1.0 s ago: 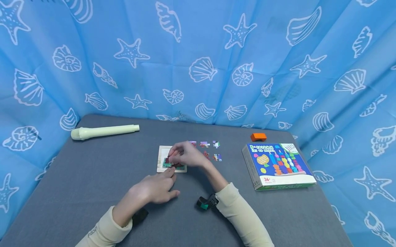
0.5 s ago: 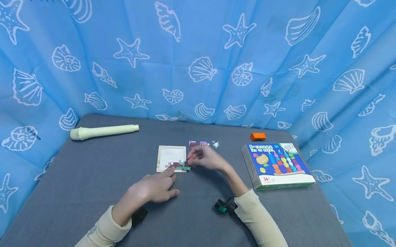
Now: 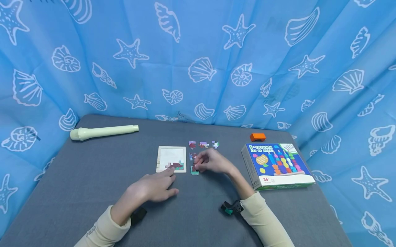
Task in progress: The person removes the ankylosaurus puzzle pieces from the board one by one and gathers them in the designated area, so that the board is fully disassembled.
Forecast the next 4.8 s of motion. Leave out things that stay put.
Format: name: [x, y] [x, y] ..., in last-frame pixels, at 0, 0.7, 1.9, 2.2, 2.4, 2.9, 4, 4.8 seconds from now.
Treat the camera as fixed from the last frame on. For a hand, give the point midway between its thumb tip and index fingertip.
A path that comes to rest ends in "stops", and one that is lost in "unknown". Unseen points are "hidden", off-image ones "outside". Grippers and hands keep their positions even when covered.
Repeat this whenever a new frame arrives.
red, white and green puzzle piece: [171, 166] [171, 166] [172, 167] [173, 167] [172, 167] [172, 166] [205, 171] [206, 172]
right hand: [199, 166] [198, 167] [174, 164] [173, 166] [173, 166] [176, 163] [209, 168] [198, 165]

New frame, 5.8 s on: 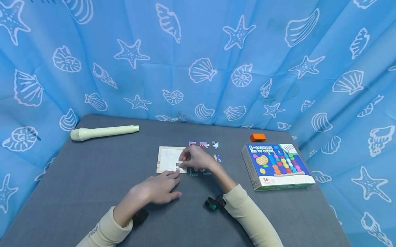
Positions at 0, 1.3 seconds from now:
teal and dark red puzzle piece: [181, 165] [216, 168]
right hand: [183, 164] [221, 164]

